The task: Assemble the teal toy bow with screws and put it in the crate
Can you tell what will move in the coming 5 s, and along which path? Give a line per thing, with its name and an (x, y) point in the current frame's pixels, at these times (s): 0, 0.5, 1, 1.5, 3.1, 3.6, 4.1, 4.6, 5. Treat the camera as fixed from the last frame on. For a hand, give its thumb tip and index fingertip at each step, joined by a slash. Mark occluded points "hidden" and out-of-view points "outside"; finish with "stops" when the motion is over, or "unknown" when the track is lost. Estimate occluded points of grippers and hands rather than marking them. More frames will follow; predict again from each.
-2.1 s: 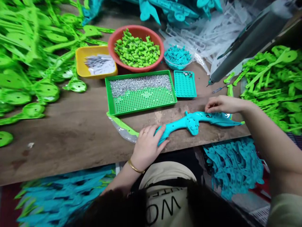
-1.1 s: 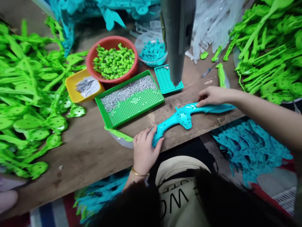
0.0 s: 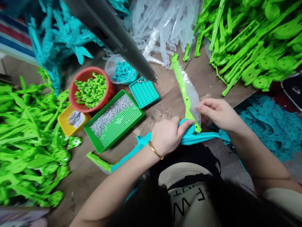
teal toy bow with green tips: (144, 142) (144, 142) (146, 139) (146, 135) (165, 128) (153, 146) (140, 151) (141, 152) (139, 156)
dark gray electric screwdriver: (113, 35) (113, 35) (113, 35) (113, 35) (130, 67) (40, 103) (78, 104) (71, 106) (46, 158)
left hand: (191, 121)/(178, 128) (191, 123)/(176, 130) (189, 117)/(178, 108) (187, 111)/(180, 105) (112, 153)/(102, 150) (106, 159)/(109, 157) (109, 156)/(116, 151) (111, 155)/(116, 151) (116, 153)/(116, 151)
right hand: (195, 106)/(197, 113) (201, 146)/(194, 137) (203, 125)/(198, 125) (196, 120)/(194, 119) (116, 89)/(107, 57) (25, 136)/(29, 116) (58, 126)/(70, 116) (49, 131)/(62, 116) (34, 183)/(37, 168)

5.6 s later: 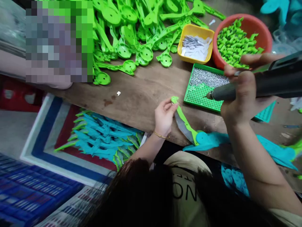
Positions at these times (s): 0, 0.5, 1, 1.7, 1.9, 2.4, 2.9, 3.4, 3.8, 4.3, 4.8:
teal toy bow with green tips: (241, 142) (239, 129) (238, 133) (238, 134) (233, 131) (234, 129) (232, 129) (229, 131) (233, 129) (234, 129) (236, 131)
dark gray electric screwdriver: (264, 82) (260, 87) (257, 97) (258, 90) (259, 88) (275, 77) (268, 126) (252, 124) (281, 80) (289, 78) (288, 80)
left hand: (181, 103)/(175, 99) (177, 109)/(172, 101) (189, 116)/(181, 109) (190, 116)/(183, 110) (188, 118)/(183, 112) (195, 124)/(182, 110) stops
right hand: (235, 78)/(254, 62) (221, 85)/(231, 80) (241, 89)/(256, 76) unknown

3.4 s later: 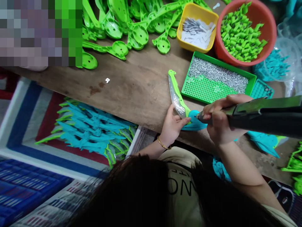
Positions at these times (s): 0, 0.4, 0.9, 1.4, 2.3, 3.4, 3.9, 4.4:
teal toy bow with green tips: (226, 126) (230, 124) (231, 124) (233, 126) (223, 130) (222, 128) (218, 131) (225, 127)
dark gray electric screwdriver: (260, 116) (287, 73) (295, 71) (295, 72) hidden (245, 126) (214, 146) (270, 80)
left hand: (193, 118)/(180, 102) (192, 118)/(179, 102) (192, 118)/(180, 103) (193, 118)/(180, 102) (189, 115)/(181, 107) (180, 122)/(173, 118) (182, 121)/(173, 117) (170, 122)/(165, 114)
right hand: (211, 114)/(229, 97) (276, 55)/(280, 52) (263, 63)/(275, 58) (259, 62)/(275, 54) unknown

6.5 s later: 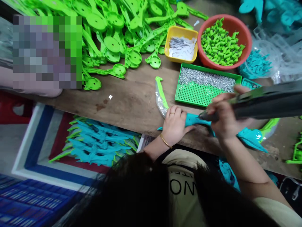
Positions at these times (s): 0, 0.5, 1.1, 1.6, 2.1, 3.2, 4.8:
teal toy bow with green tips: (213, 125) (212, 120) (209, 121) (206, 119) (207, 119) (206, 120) (202, 120)
dark gray electric screwdriver: (257, 105) (269, 72) (254, 109) (274, 82) (268, 72) (257, 100) (263, 125)
left hand: (194, 125)/(186, 114) (197, 121)/(194, 115) (196, 119)/(193, 115) (195, 124)/(192, 112) (207, 135)/(202, 110) (208, 133)/(202, 111) (204, 135)/(197, 112)
right hand: (219, 100)/(235, 87) (235, 70)/(245, 65) (213, 114)/(232, 96) (250, 74)/(265, 63) (238, 68)/(247, 60) (239, 83)/(249, 77) (250, 120)/(264, 107)

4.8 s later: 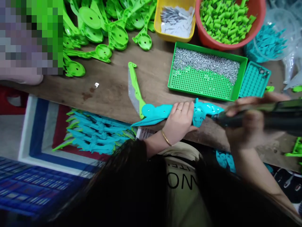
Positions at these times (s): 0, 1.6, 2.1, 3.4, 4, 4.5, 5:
teal toy bow with green tips: (198, 112) (195, 112) (191, 112) (193, 111) (192, 111) (182, 109) (182, 109)
dark gray electric screwdriver: (267, 117) hidden (283, 40) (283, 100) (279, 37) (282, 128) hidden
left hand: (199, 128)/(193, 102) (208, 117)/(198, 105) (206, 116)/(198, 105) (208, 116)/(198, 102) (207, 116)/(198, 104) (196, 115)/(188, 104) (196, 115)/(189, 104)

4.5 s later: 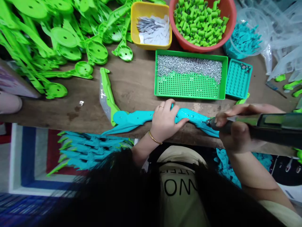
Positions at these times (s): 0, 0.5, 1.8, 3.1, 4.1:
dark gray electric screwdriver: (264, 127) hidden (256, 34) (258, 101) hidden
left hand: (188, 119)/(179, 109) (188, 119)/(180, 109) (205, 135)/(202, 113) (203, 131)/(200, 110) (204, 133)/(203, 111)

